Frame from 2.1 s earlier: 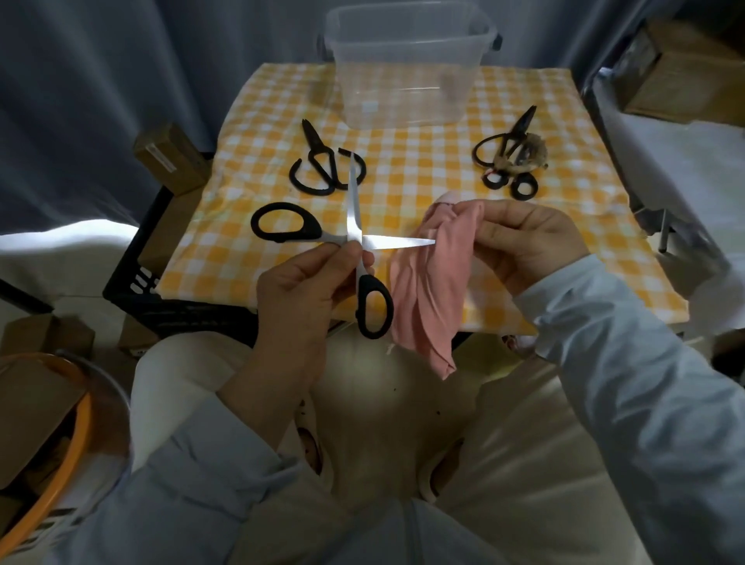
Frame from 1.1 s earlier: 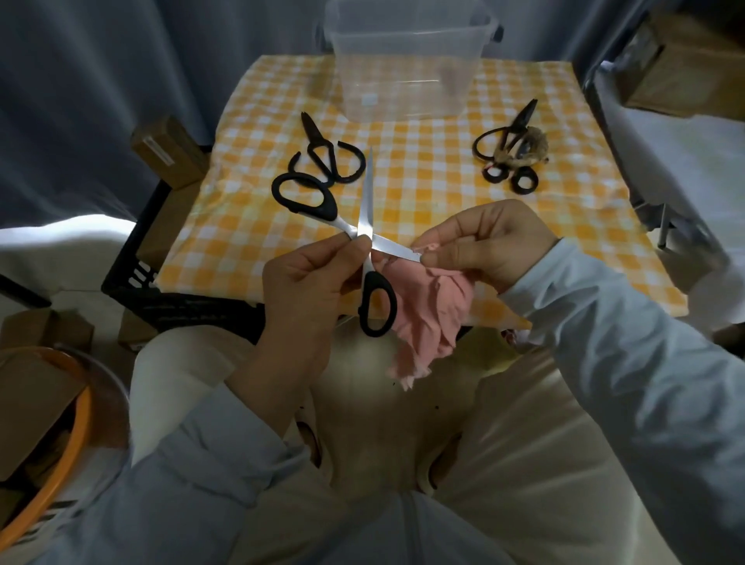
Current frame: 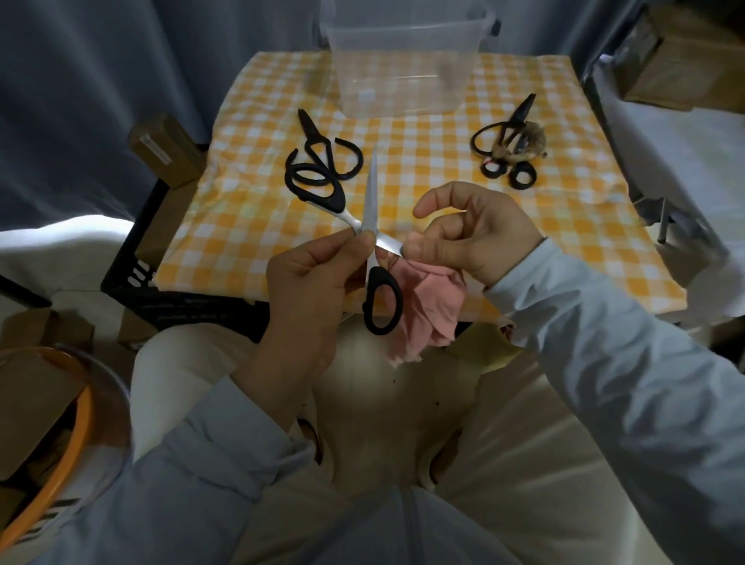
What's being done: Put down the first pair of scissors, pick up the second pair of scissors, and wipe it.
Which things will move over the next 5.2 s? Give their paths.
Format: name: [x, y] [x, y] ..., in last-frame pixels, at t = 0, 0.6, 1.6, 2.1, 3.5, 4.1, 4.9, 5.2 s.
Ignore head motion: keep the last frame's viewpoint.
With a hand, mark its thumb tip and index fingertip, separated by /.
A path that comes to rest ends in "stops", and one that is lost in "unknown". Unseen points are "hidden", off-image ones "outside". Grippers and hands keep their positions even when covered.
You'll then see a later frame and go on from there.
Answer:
black-handled scissors with shiny silver blades: [367, 234] [367, 237] [387, 269] [395, 269] [388, 270] [368, 241] [356, 207] [373, 199]
pink cloth: [427, 305] [425, 306] [410, 267] [423, 276] [420, 256] [433, 305] [452, 286] [414, 311]
left hand: [367, 236]/[377, 232] [365, 240]/[373, 234] [395, 272]/[392, 258] [397, 273]/[403, 283] [389, 275]/[399, 266] [370, 240]/[381, 237] [291, 190]/[291, 187] [319, 202]/[323, 199]
right hand: [405, 252]/[416, 216] [418, 277]/[416, 234] [406, 240]/[401, 204] [404, 220]/[408, 203] [423, 206]/[426, 184] [413, 286]/[402, 258] [449, 240]/[438, 233] [398, 246]/[397, 238]

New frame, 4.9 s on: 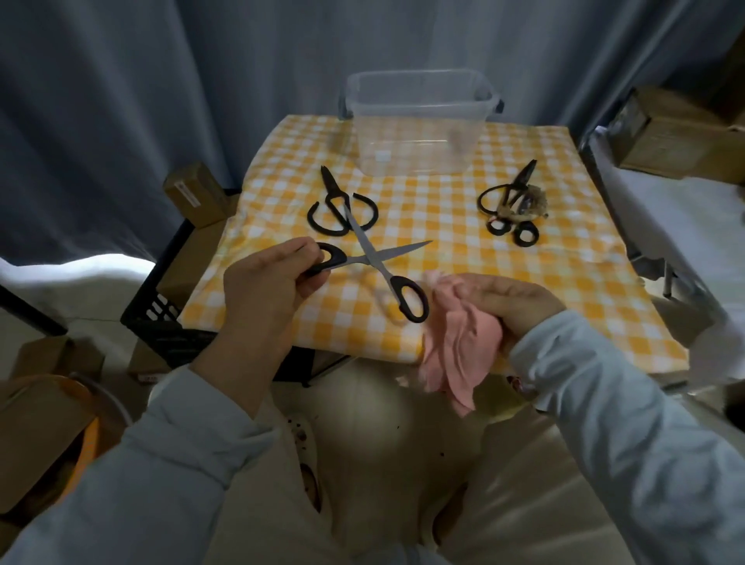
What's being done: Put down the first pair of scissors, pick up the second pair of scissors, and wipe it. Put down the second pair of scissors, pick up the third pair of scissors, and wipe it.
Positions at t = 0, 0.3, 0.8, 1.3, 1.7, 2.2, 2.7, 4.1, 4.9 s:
black-handled scissors with shiny silver blades: [372, 260] [388, 254] [375, 235] [343, 203] stops
pink cloth: [460, 338] [423, 361] [414, 324] [427, 304] [452, 302] [491, 304] [500, 300] [492, 365] [471, 373]
large iron shears with one wrapped handle: [516, 193] [516, 193] [516, 193] [516, 193] [516, 193] [522, 187] [503, 178] [403, 294] [391, 295]
left hand: [315, 245]/[316, 242] [340, 257]/[344, 254] [352, 252]/[352, 251] [334, 202]/[331, 206] [409, 179]/[408, 184] [538, 197]/[517, 214] [503, 151]/[497, 180] [361, 289]/[377, 299] [353, 283]/[338, 262]
right hand: [457, 295]/[447, 287] [410, 299]/[409, 291] [413, 249]/[415, 241] [435, 220]/[437, 213] [484, 217]/[486, 214] [534, 229]/[527, 227] [543, 234]/[535, 228] [457, 315]/[445, 299] [448, 320]/[438, 307]

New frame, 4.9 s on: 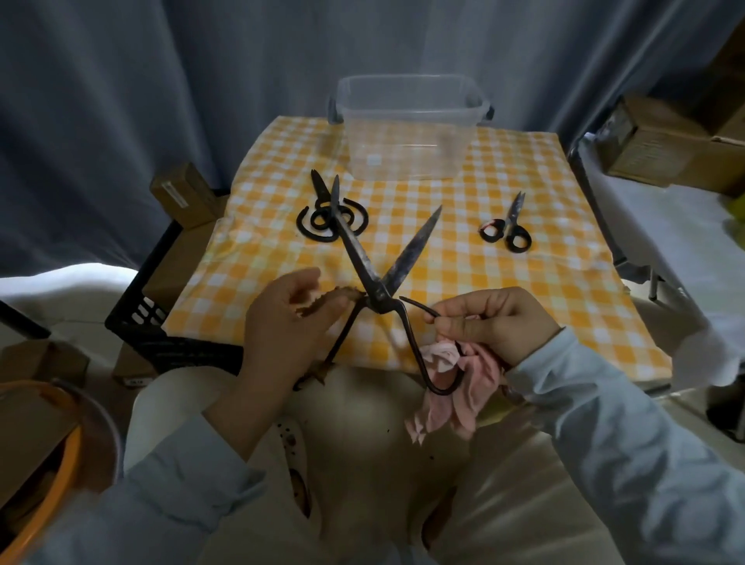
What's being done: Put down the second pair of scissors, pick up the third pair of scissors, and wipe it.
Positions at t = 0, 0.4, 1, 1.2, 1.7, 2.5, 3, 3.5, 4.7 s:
pink cloth: [458, 384] [453, 393] [464, 373] [520, 332] [452, 352] [443, 361] [441, 358] [437, 352] [433, 352]
large iron shears with one wrapped handle: [380, 303] [386, 300] [396, 303] stops
left hand: [340, 293]/[326, 271] [374, 340]/[379, 329] [350, 331]/[354, 316] [356, 312]/[360, 302] [374, 312]/[371, 302] [383, 292]/[379, 285] [381, 293]/[384, 283] [381, 298]/[376, 300] [379, 309]/[376, 309]
right hand: [435, 331]/[425, 317] [438, 337]/[423, 322] [445, 322]/[449, 303] [488, 254]/[499, 237] [410, 296]/[408, 283] [405, 310]/[400, 314] [403, 297]/[399, 297] [394, 284]/[392, 284] [400, 293]/[400, 293]

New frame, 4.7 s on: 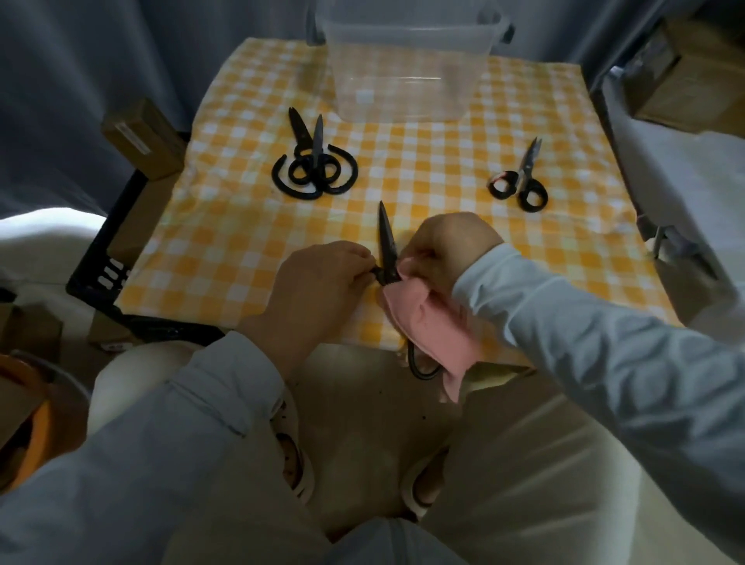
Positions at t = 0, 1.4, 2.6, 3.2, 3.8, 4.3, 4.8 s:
pink cloth: [432, 328] [408, 364] [370, 359] [388, 351] [368, 356] [377, 379] [384, 371]
large iron shears with one wrapped handle: [388, 273] [385, 262] [350, 298] [360, 303] [340, 294] [345, 309] [350, 301]
left hand: [370, 280]/[366, 278] [359, 287]/[370, 295] [341, 301]/[353, 302] [346, 297]/[363, 298] [329, 286]/[343, 287] [333, 294]/[345, 301] [339, 294]/[352, 302]
right hand: [395, 260]/[394, 259] [415, 297]/[421, 300] [354, 309]/[359, 303] [362, 293]/[367, 287] [346, 293]/[350, 279] [365, 319]/[359, 320] [373, 328]/[353, 306]

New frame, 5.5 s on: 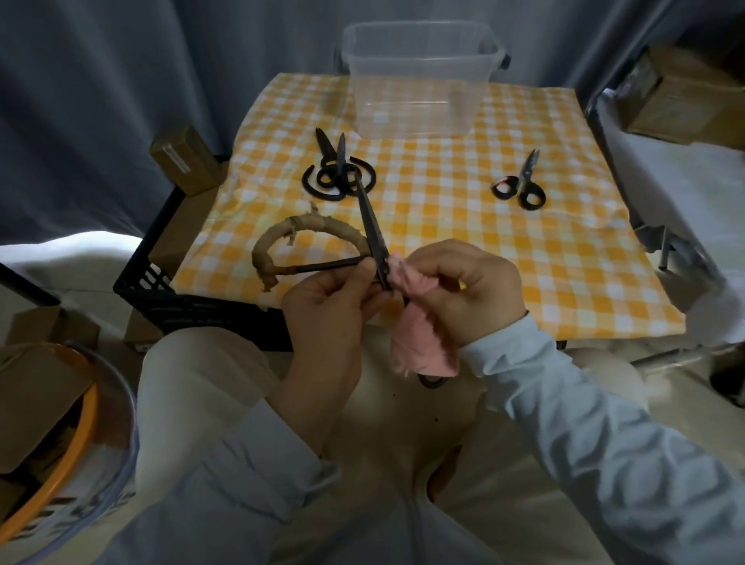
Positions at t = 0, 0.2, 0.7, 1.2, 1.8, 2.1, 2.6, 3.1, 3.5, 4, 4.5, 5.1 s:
pink cloth: [419, 326] [411, 319] [422, 318] [407, 318] [420, 323] [423, 320] [422, 320] [425, 334] [430, 337] [427, 332] [431, 300] [411, 316]
left hand: [371, 262]/[381, 263] [374, 260]/[386, 262] [369, 263]/[378, 268] [362, 261]/[372, 261] [352, 263]/[365, 263] [370, 278]/[369, 278] [374, 276]/[373, 280] [377, 275]/[375, 278] [373, 279]/[370, 282] [373, 269]/[369, 273] [368, 265]/[366, 268] [371, 265]/[370, 266]
right hand: [400, 272]/[402, 267] [386, 273]/[381, 261] [392, 277]/[397, 241] [381, 264]/[376, 251] [397, 271]/[378, 259] [387, 281]/[394, 272] [385, 263]/[393, 239] [390, 279]/[385, 273] [409, 292]/[405, 286] [397, 278]/[394, 275] [425, 237]/[411, 219] [397, 261]/[390, 251]

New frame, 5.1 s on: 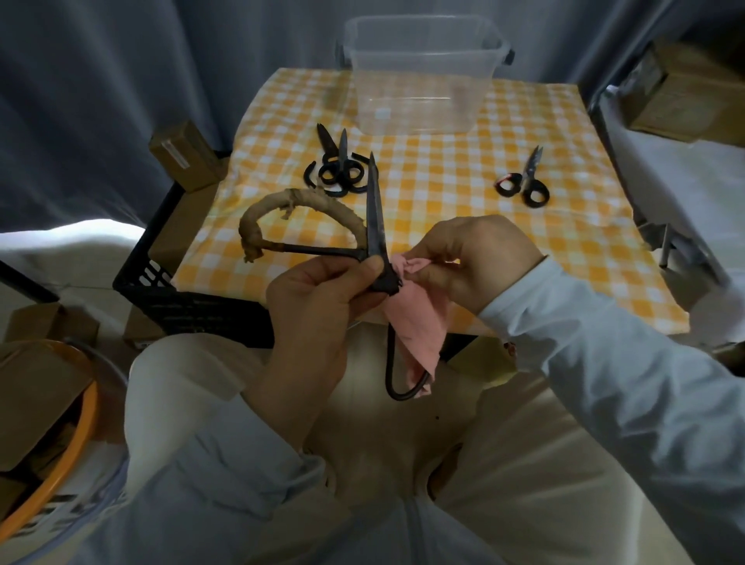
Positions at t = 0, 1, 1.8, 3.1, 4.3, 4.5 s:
pink cloth: [416, 315] [422, 313] [431, 310] [429, 310] [455, 323] [464, 318]
large iron shears with one wrapped handle: [380, 270] [380, 268] [373, 259] [352, 255] stops
left hand: [375, 262]/[374, 263] [376, 259]/[373, 259] [374, 254]/[370, 253] [350, 248]/[343, 249] stops
right hand: [401, 258]/[394, 248] [396, 261]/[389, 255] [397, 259]/[392, 252] [402, 264]/[394, 254] [425, 273]/[433, 286] [433, 270]/[443, 282]

